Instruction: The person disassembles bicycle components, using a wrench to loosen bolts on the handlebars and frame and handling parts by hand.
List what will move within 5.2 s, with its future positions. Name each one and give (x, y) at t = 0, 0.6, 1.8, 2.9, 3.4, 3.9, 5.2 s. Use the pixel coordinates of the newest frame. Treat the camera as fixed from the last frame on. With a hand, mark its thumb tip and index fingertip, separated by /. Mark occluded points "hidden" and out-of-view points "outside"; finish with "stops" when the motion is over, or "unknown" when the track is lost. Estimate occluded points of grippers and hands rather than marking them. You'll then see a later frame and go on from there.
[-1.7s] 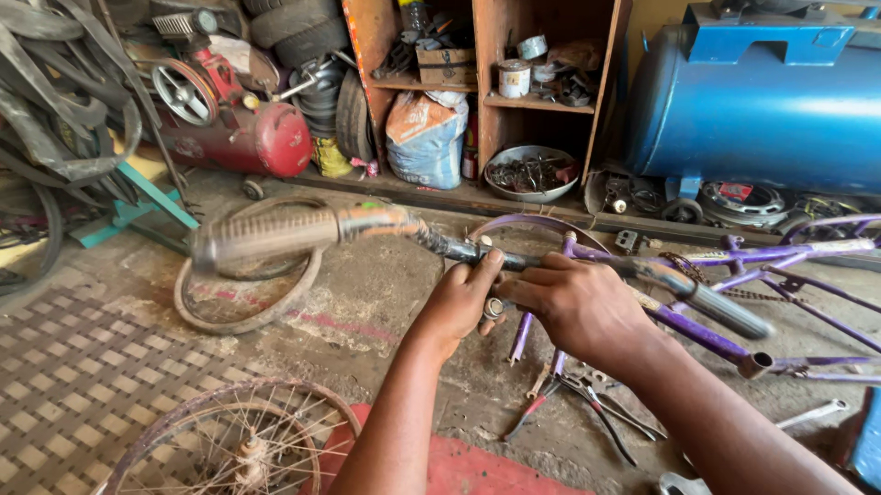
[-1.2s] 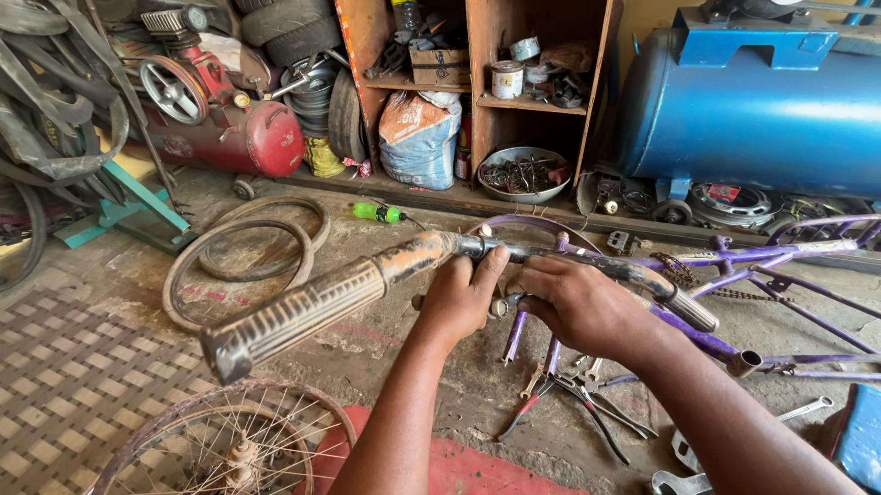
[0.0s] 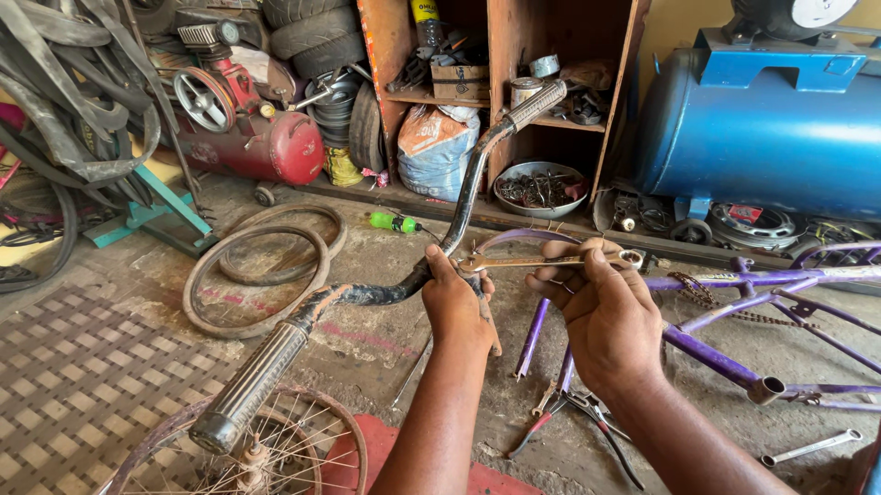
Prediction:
rusty black bicycle handlebar with stem: (438, 261) (455, 257) (426, 245) (444, 234) (417, 243) (411, 253) (434, 247)
small combination wrench: (551, 261) (563, 251) (499, 275) (496, 266) (532, 316) (510, 330) (550, 317)
left hand: (429, 247)/(466, 263) (458, 237)/(484, 263) (442, 229)/(473, 258) (461, 226)/(481, 264) (447, 238)/(445, 251) (434, 234)/(456, 255) (456, 237)/(470, 255)
right hand: (601, 251)/(583, 248) (615, 228)/(583, 227) (498, 282)/(481, 240) (538, 268)/(463, 255) (480, 292)/(466, 238) (476, 298)/(470, 249) (509, 282)/(510, 230)

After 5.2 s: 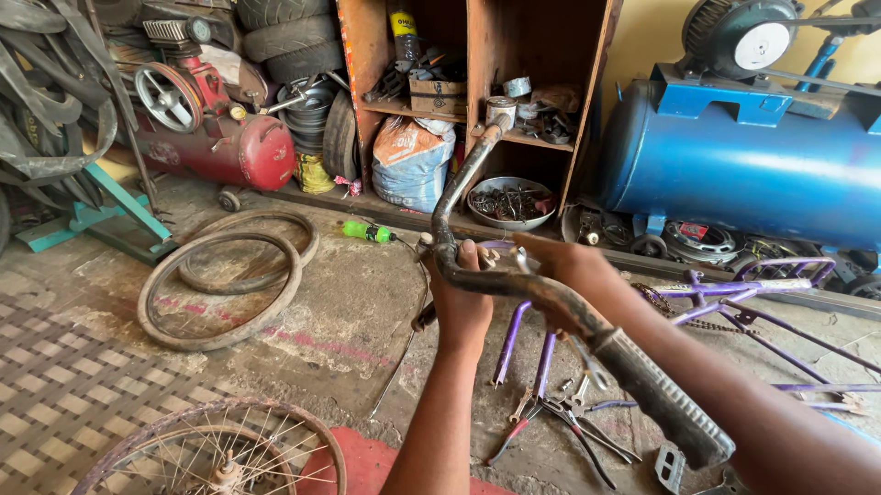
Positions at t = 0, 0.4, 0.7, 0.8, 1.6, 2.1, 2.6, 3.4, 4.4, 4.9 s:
rusty black bicycle handlebar with stem: (446, 252) (450, 248) (448, 248) (442, 247) (453, 244) (463, 242) (480, 242) (534, 192) (547, 206) (567, 216)
small combination wrench: (562, 319) (541, 317) (535, 310) (542, 324) (598, 273) (546, 297) (600, 280) (701, 247) (603, 275) (615, 266)
left hand: (468, 242)/(480, 260) (470, 244)/(478, 253) (470, 245)/(475, 250) (463, 237)/(479, 250) (473, 237)/(492, 263) (486, 245)/(478, 246) (497, 240)/(488, 245) (565, 204)/(566, 212) (574, 209)/(560, 222) (594, 220)/(581, 231)
right hand: (524, 285)/(521, 236) (504, 286)/(509, 245) (507, 286)/(498, 244) (514, 302)/(488, 250) (564, 255)/(553, 212) (530, 277)/(524, 240) (545, 311)/(511, 268) (686, 250)/(674, 202) (588, 235)/(573, 229) (607, 243)/(601, 226)

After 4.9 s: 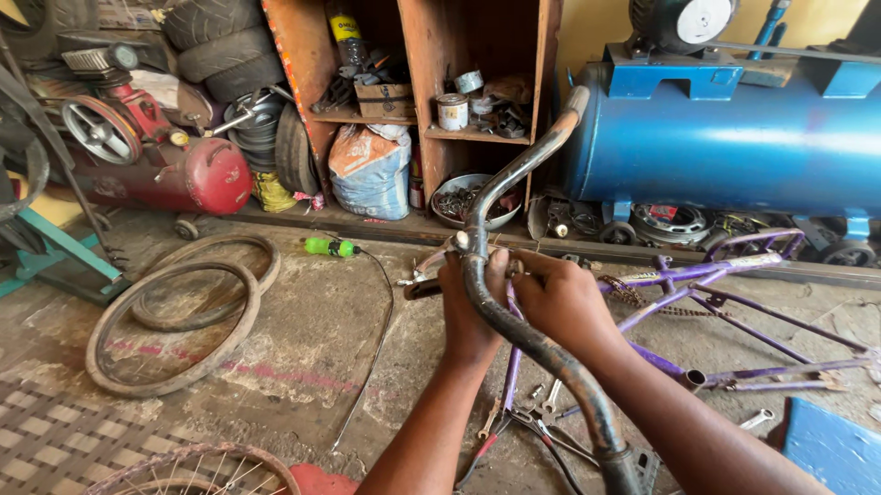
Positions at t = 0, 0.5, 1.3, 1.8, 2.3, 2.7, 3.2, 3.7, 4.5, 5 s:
rusty black bicycle handlebar with stem: (474, 249) (448, 248) (478, 256) (463, 244) (470, 245) (442, 241) (477, 245) (474, 264) (485, 253) (463, 249)
small combination wrench: (534, 296) (553, 328) (518, 309) (493, 296) (502, 298) (560, 331) (543, 318) (539, 310) (534, 297) (560, 337)
left hand: (499, 253)/(493, 263) (474, 253)/(466, 255) (504, 262)/(499, 264) (472, 241)/(488, 275) (480, 244)/(487, 277) (472, 239)/(470, 238) (502, 256)/(490, 256) (492, 259)/(495, 292) (505, 267)/(493, 264) (485, 257)/(476, 258)
right hand: (522, 273)/(519, 252) (510, 269)/(503, 263) (512, 276)/(511, 256) (493, 314)/(480, 271) (496, 297)/(483, 268) (520, 269)/(507, 262) (515, 267)/(508, 269) (490, 319)/(484, 296) (516, 280)/(520, 277) (506, 283)/(507, 270)

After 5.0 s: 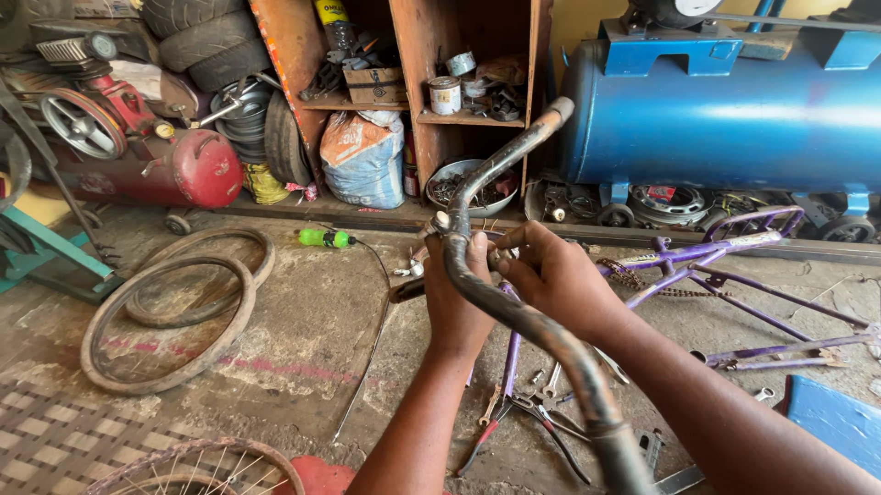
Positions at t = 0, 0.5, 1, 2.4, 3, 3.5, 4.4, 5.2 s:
rusty black bicycle handlebar with stem: (456, 231) (448, 233) (445, 234) (483, 237) (453, 246) (479, 239) (484, 267) (478, 231)
small combination wrench: (557, 319) (524, 275) (515, 273) (586, 367) hidden hidden hidden (579, 368)
left hand: (478, 239)/(469, 240) (469, 234)/(483, 247) (468, 224)/(480, 245) (504, 255)/(496, 266) (468, 245)/(475, 275) (505, 249)/(483, 262) (499, 255)/(501, 287) (496, 243)/(481, 247)
right hand: (501, 265)/(501, 251) (505, 268)/(511, 250) (500, 281)/(496, 254) (509, 266)/(516, 281) (509, 269)/(499, 250) (512, 267)/(513, 273) (492, 302)/(486, 282) (507, 259)/(508, 266)

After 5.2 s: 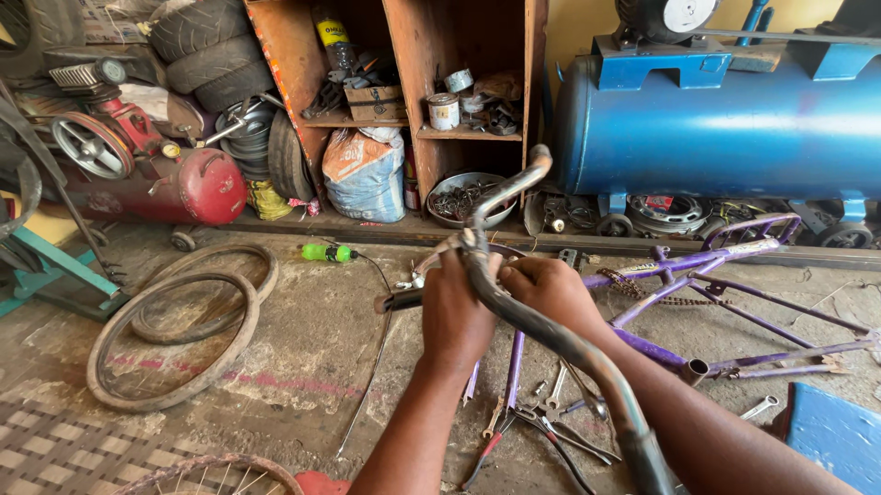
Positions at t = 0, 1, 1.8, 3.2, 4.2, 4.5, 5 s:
rusty black bicycle handlebar with stem: (474, 245) (447, 244) (462, 256) (425, 284) (413, 271) (404, 265) (400, 263)
small combination wrench: (578, 378) (578, 371) hidden (571, 469) stops
large flat open-ended spanner: outside outside outside outside (653, 338) (593, 217) (559, 217)
left hand: (492, 256)/(477, 261) (467, 248)/(471, 266) (479, 255)/(485, 295) (427, 271)/(445, 284) (421, 265)/(437, 274) (413, 259)/(433, 272) (410, 260)/(430, 274)
right hand: (503, 271)/(505, 279) (501, 278)/(509, 286) (487, 311)/(483, 288) (659, 494)/outside (639, 350)/(636, 365) (628, 257)/(638, 265) (577, 279)/(577, 284)

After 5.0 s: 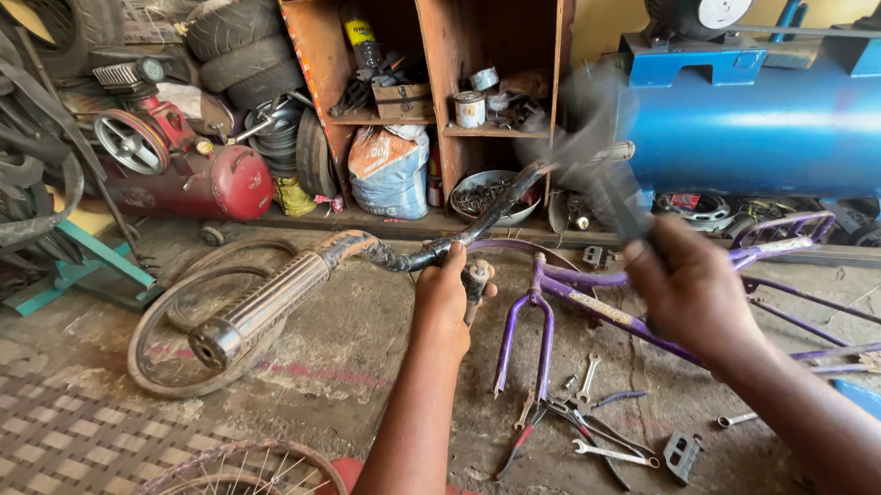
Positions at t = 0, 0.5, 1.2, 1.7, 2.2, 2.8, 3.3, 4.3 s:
rusty black bicycle handlebar with stem: (447, 249) (439, 255) (421, 253) (420, 257) (421, 245) (421, 248) (496, 221) (554, 271)
large flat open-ended spanner: (619, 193) (554, 283) (595, 423) stops
left hand: (456, 246)/(475, 259) (443, 246)/(459, 260) (406, 238)/(434, 231) (392, 249)/(422, 235) (400, 234)/(430, 228) (399, 241)/(431, 232) (498, 234)/(497, 231) (480, 237)/(495, 242)
right hand: (623, 259)/(621, 266) (583, 313)/(589, 309) (557, 313)/(559, 308) (526, 277)/(515, 307) (520, 299)/(519, 312) (519, 299)/(519, 284) (538, 254)/(529, 225) (553, 293)/(545, 273)

